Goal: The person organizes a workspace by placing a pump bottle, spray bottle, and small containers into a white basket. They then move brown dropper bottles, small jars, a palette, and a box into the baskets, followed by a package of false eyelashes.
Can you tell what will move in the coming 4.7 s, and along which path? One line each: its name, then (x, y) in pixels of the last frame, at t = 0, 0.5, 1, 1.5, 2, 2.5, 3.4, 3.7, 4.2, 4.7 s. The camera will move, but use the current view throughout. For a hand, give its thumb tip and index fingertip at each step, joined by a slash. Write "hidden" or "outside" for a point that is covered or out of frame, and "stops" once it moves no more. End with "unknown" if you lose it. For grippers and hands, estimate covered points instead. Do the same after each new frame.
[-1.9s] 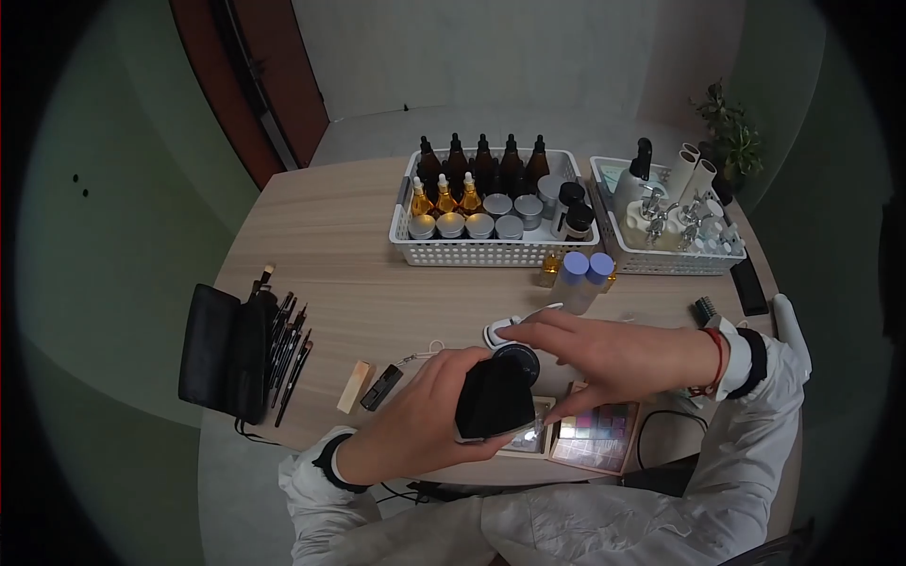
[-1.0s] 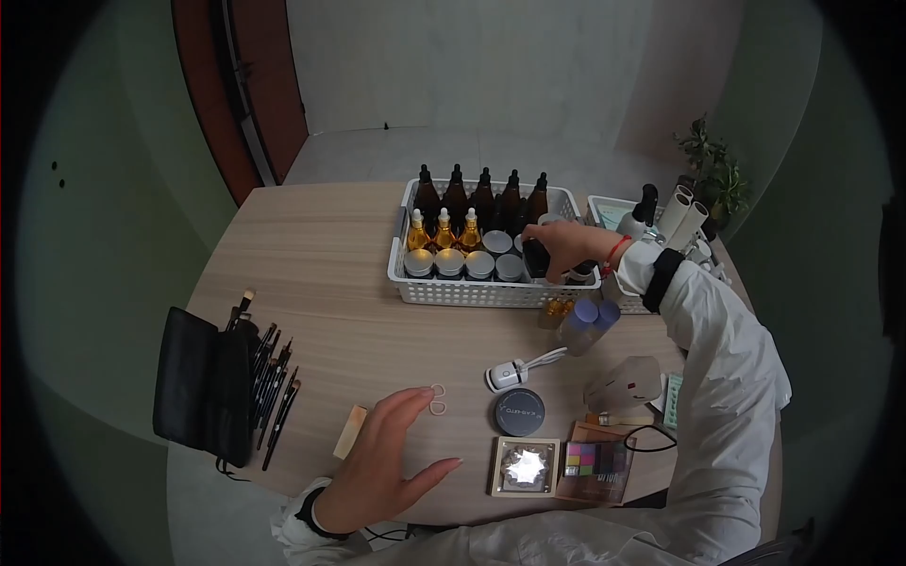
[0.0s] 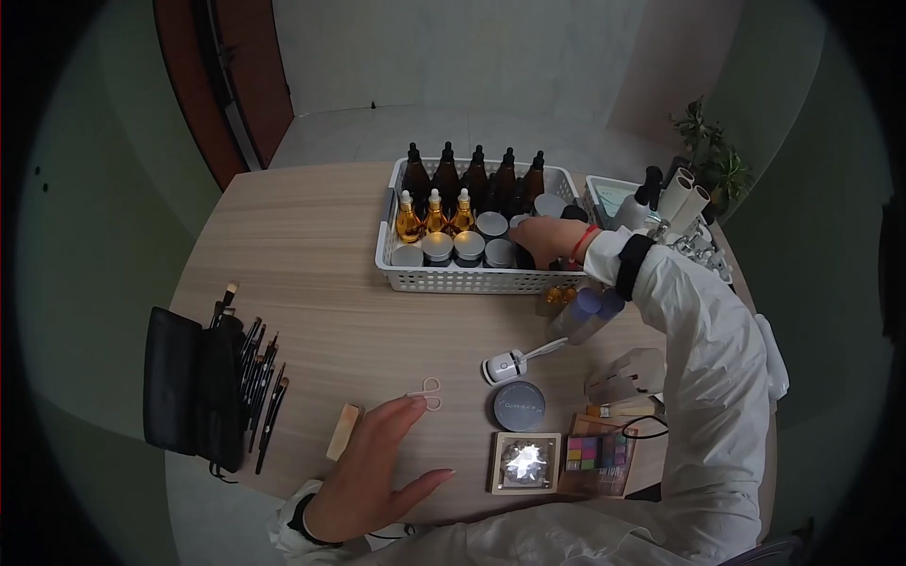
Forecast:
small silver-lidded jar: (500, 252) (500, 252) (500, 252) (500, 252) (500, 252) (504, 256) (493, 260) (483, 260) (465, 260) (463, 261)
left hand: (444, 477)/(425, 406) (393, 381)/(388, 346) (438, 214)/(425, 260) (448, 247)/(409, 258) (450, 249)/(441, 255) (517, 261)/(520, 250) (508, 256)/(499, 260) (502, 255)/(482, 257) (484, 243)/(471, 253) (445, 225)/(413, 260)
right hand: (543, 276)/(526, 246) (536, 233)/(520, 208) (606, 244)/(594, 227) (622, 262)/(609, 244) (609, 258)/(597, 243) (602, 261)/(590, 244) stops

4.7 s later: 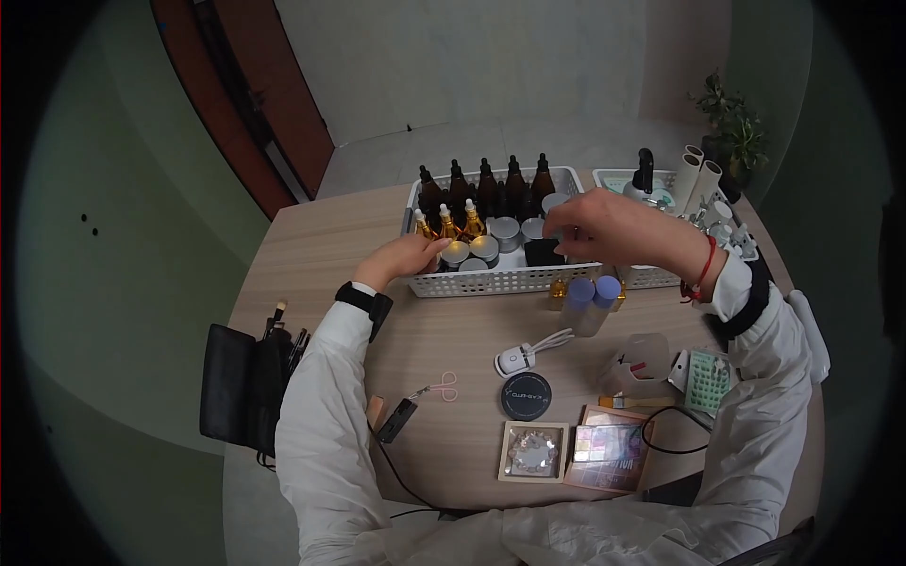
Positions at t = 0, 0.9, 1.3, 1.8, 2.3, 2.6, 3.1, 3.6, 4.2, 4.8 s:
pair of lipstick boxes, black-red and beige: (388, 417) (388, 417) (388, 417) (388, 417) (401, 409) (431, 390) (470, 396) (448, 333) (407, 241) (407, 265)
left hand: (448, 235)/(427, 268) (451, 238)/(429, 272) (421, 247)/(408, 252) (367, 433)/(335, 404) (405, 429)/(383, 405) (429, 411)/(427, 365) (456, 409)/(478, 363) (467, 363)/(465, 325) (304, 289)/(281, 254) (284, 295)/(267, 260)
right hand: (565, 249)/(555, 236) (577, 253)/(562, 241) (604, 280)/(591, 263) (575, 301)/(552, 293) (575, 327)/(556, 312) (512, 381)/(456, 330) (481, 429)/(440, 397) (454, 356)/(436, 323) (417, 244)/(410, 230) (405, 273)/(412, 266)

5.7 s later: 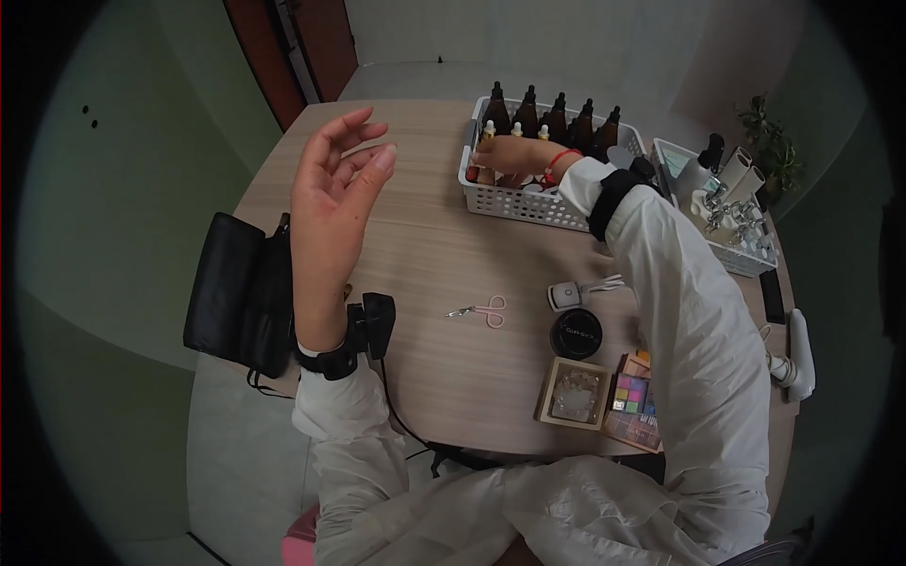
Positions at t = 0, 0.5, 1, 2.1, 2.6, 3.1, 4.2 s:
round black powder compact: (576, 334) (576, 334) (590, 332) (573, 222) (597, 173) (601, 187) (612, 192)
white eyelash curler: (569, 294) (569, 294) (569, 294) (569, 294) (569, 294) (569, 294) (591, 292)
left hand: (389, 152)/(368, 113) (570, 323)/(589, 299) (588, 360)/(582, 309) (591, 240)/(549, 181) (567, 213)/(534, 154) unknown
right hand: (469, 154)/(481, 171) (602, 157)/(587, 128) (664, 222)/(651, 190) (581, 266)/(546, 200) (594, 200)/(591, 158) (597, 208)/(600, 173) (791, 346)/(801, 265)

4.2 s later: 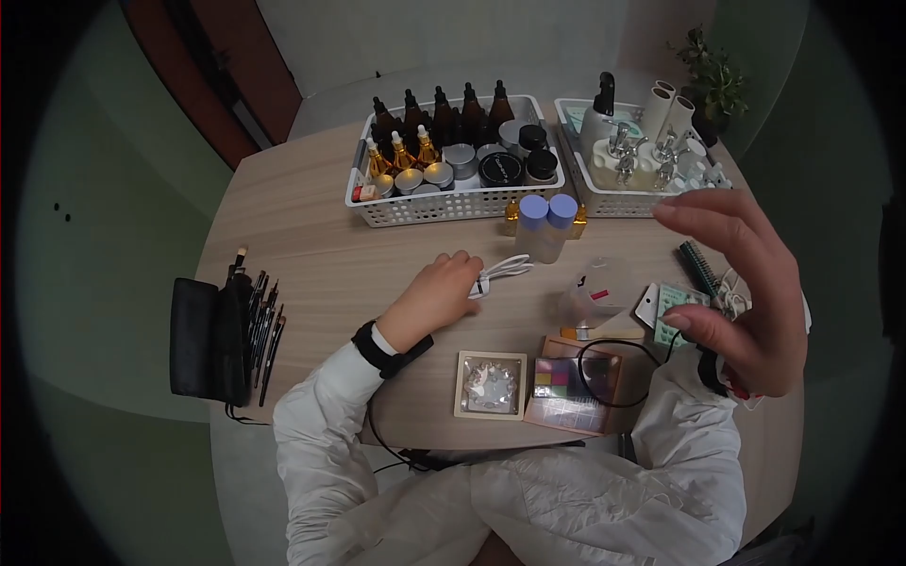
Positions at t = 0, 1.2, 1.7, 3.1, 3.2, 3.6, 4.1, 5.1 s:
white eyelash curler: (483, 282) (454, 339) stops
clear jar with silver lid: (459, 156) (459, 156) (459, 156) (454, 165) (457, 168) (456, 177) (463, 188) (463, 188)
clear jar with silver lid: (490, 151) (490, 151) (490, 151) (490, 151) (490, 151) (490, 151) (490, 151) (467, 162)
left hand: (474, 305)/(476, 270) (428, 341)/(439, 326) (428, 335)/(442, 327) (431, 341)/(443, 327) (432, 341)/(444, 327) (432, 347)/(443, 328) (432, 345)/(443, 327) (431, 340)/(442, 327)
right hand: (665, 338)/(674, 213) (547, 197)/(531, 170) (474, 155)/(459, 136) (470, 173)/(454, 149) (473, 181)/(459, 158) (475, 188)/(457, 170) (471, 157)/(469, 142) (465, 175)/(475, 154)

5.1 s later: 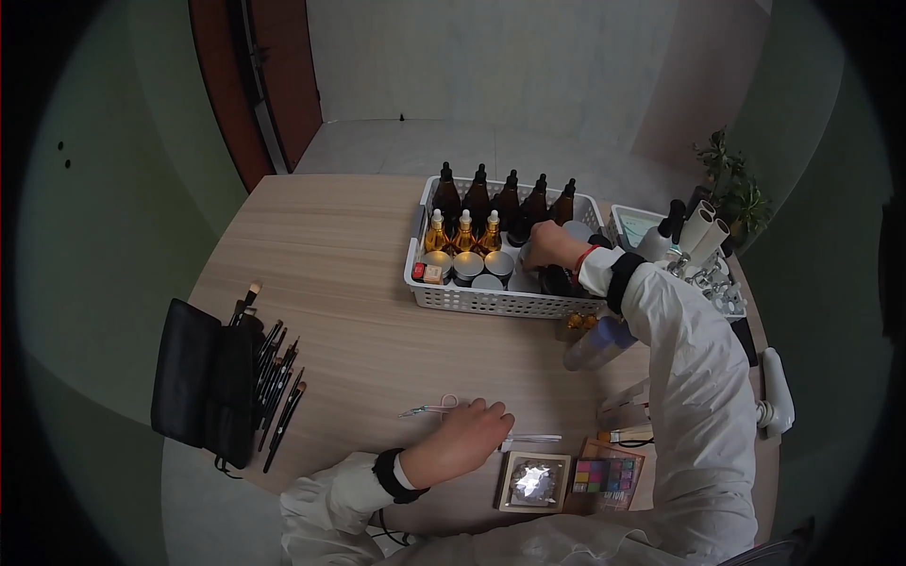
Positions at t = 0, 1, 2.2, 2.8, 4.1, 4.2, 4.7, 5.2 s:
white eyelash curler: (512, 440) hidden (502, 441) (492, 442) stops
pair of small gold-capped bottles: hidden hidden hidden hidden (636, 325) (644, 318) (572, 224) (522, 239)
small gold-capped bottle: (572, 325) (572, 325) (572, 325) (573, 324) (545, 341) stops
right hand: (526, 271)/(536, 249) (530, 276)/(533, 242) (621, 283)/(609, 266) (629, 332)/(615, 316) (636, 319)/(629, 313) (644, 313)/(639, 304) (578, 216)/(571, 200) (521, 240)/(515, 228)

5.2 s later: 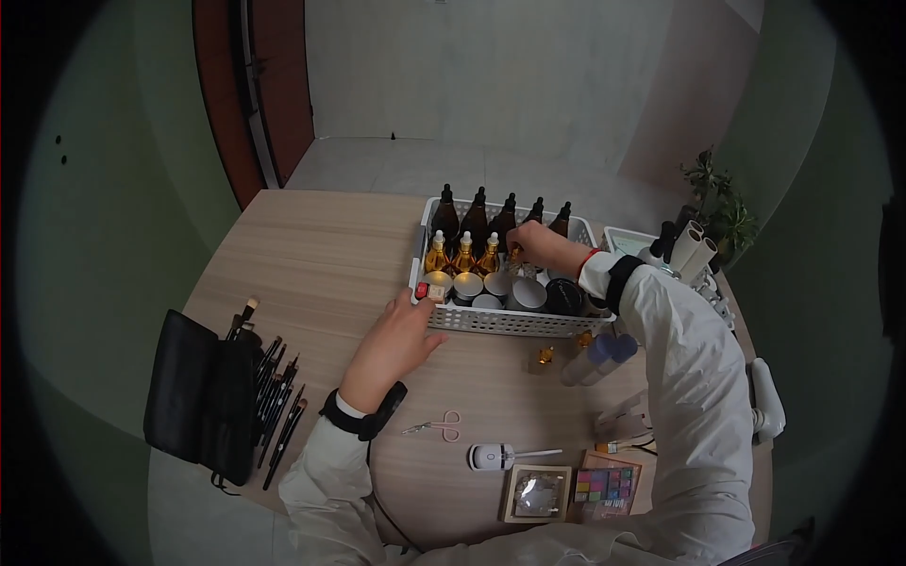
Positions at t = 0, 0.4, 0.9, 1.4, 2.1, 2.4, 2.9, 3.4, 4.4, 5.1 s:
small gold-capped bottle: (544, 359) (544, 359) (544, 359) (544, 359) (549, 263) (543, 257) (530, 260) stops
small gold-capped bottle: (583, 341) (583, 341) (583, 341) (583, 341) (583, 341) (583, 341) (583, 341) (583, 341) (572, 348) (545, 371)
left hand: (444, 337)/(433, 306) (439, 337)/(425, 313) (433, 341)/(419, 322) stops
right hand: (519, 261)/(513, 249) (514, 261)/(507, 247) (523, 256)/(512, 243) (558, 339)/(553, 321) (560, 272)/(562, 255) (550, 265)/(546, 246) (534, 270)/(533, 258) (564, 273)/(580, 270) (580, 354)/(580, 345) (541, 370)/(541, 351)

